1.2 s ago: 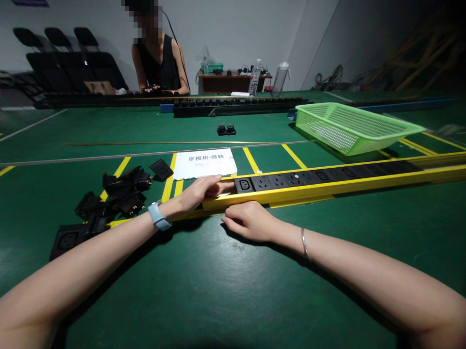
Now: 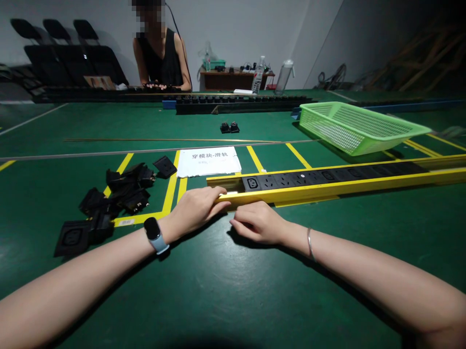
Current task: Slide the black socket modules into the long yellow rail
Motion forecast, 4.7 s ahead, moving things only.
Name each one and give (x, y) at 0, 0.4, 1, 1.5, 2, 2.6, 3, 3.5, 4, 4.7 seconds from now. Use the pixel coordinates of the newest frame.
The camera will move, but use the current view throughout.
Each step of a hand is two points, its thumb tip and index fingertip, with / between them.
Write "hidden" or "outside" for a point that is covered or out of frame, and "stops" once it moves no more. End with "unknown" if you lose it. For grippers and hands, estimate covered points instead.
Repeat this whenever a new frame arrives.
row of black socket modules: (338, 174) (338, 174) (335, 174) (337, 174) (340, 175) (353, 173) (362, 173) (369, 173) (380, 169) (387, 169)
right hand: (233, 224)/(241, 230) (236, 206)/(229, 195) (236, 201)/(235, 198) (236, 199)/(238, 198) (239, 195)/(243, 198) (254, 190)/(258, 197) (266, 188)/(270, 196) (276, 187)/(280, 195) (289, 186)/(290, 193) (293, 186)/(290, 187)

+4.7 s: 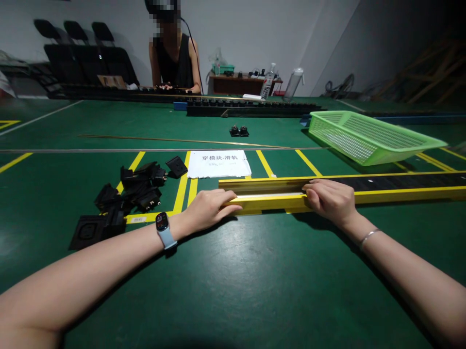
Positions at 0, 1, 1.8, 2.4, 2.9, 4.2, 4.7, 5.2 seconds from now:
black three-pin socket module: (176, 167) (182, 163) (199, 167) (203, 189) (208, 189) (209, 191) stops
left hand: (240, 208)/(235, 203) (188, 166)/(186, 152) (206, 176)/(204, 157) (214, 195)/(210, 174) (217, 200)/(216, 179) stops
right hand: (307, 192)/(303, 194) (249, 213)/(244, 196) (251, 213)/(244, 196) (213, 198)/(215, 182) (214, 197)/(217, 179) stops

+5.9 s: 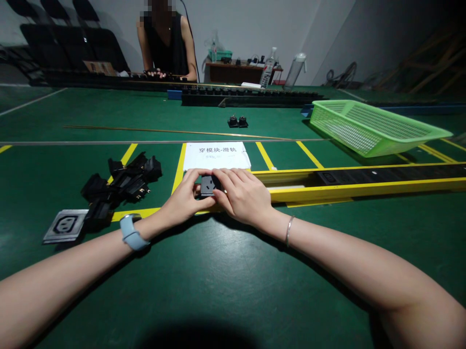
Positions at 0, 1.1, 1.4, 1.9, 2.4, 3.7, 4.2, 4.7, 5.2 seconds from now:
black three-pin socket module: (208, 185) (208, 184) (213, 184) (219, 184) (228, 184) (249, 184) (258, 183) (269, 182) (277, 183)
left hand: (216, 197)/(214, 176) (217, 197)/(211, 171) (218, 197)/(210, 171) (217, 198)/(211, 172) (220, 199)/(212, 173) (235, 199)/(242, 181) (246, 194)/(255, 186) (262, 195)/(271, 192) (271, 194)/(282, 193)
right hand: (211, 193)/(213, 172) (212, 192)/(213, 172) (212, 192)/(213, 172) (215, 197)/(210, 175) (210, 240)/(202, 233) (210, 234)/(208, 230) (211, 234)/(213, 231) stops

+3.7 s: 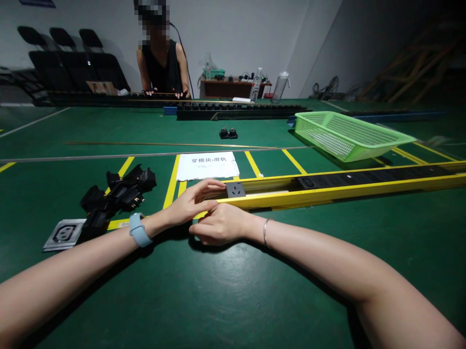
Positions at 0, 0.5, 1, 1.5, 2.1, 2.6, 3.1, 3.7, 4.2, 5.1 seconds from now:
black three-pin socket module: (235, 190) (244, 189) (254, 188) (260, 188) (267, 187) (283, 186) (290, 185) stops
left hand: (219, 203)/(225, 188) (228, 199)/(237, 191) (241, 198)/(251, 196) (249, 198)/(260, 197) (256, 191)/(270, 194) (280, 194)/(292, 195) (287, 191)/(298, 194) (286, 195)/(293, 198) (173, 183)/(174, 166) (177, 186)/(175, 171)

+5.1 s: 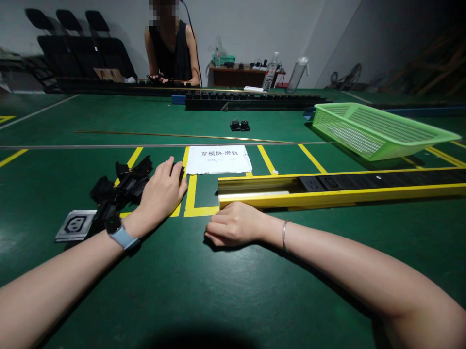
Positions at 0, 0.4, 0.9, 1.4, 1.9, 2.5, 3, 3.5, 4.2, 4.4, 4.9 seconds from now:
black three-pin socket module: hidden (196, 183) (203, 188) (198, 186) (200, 186) (205, 191) (208, 192) stops
left hand: (187, 181)/(186, 164) (203, 189)/(202, 179) (212, 196)/(208, 179) (211, 193)/(202, 177) (211, 197)/(207, 177) (213, 202)/(212, 181) (217, 203)/(214, 184) stops
right hand: (208, 238)/(218, 234) (207, 238)/(217, 233) (207, 238)/(217, 234) (212, 239)/(216, 233) (213, 200)/(213, 175) (216, 199)/(215, 177) (213, 200)/(216, 177) (204, 208)/(216, 176) stops

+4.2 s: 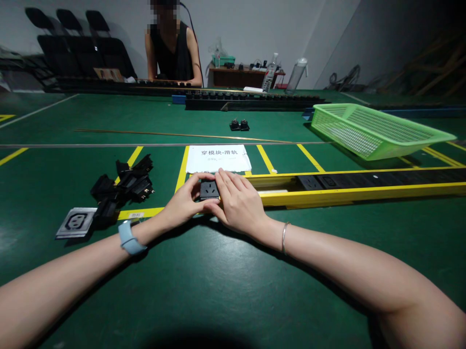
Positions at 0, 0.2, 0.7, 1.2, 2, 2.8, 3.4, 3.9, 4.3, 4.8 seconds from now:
black three-pin socket module: (209, 190) (209, 190) (210, 190) (210, 192) (215, 189) (223, 187) stops
left hand: (219, 202)/(214, 180) (219, 202)/(214, 180) (218, 203)/(214, 181) (215, 204)/(214, 182) (214, 203)/(218, 183) (219, 210)/(218, 179) (228, 200)/(220, 175) stops
right hand: (204, 205)/(216, 174) (204, 205)/(215, 174) (205, 205)/(215, 174) (206, 208)/(203, 181) (206, 223)/(195, 215) (207, 228)/(194, 223) (205, 256)/(202, 256) (209, 250)/(203, 249) (208, 250)/(203, 250) (214, 241)/(206, 238)

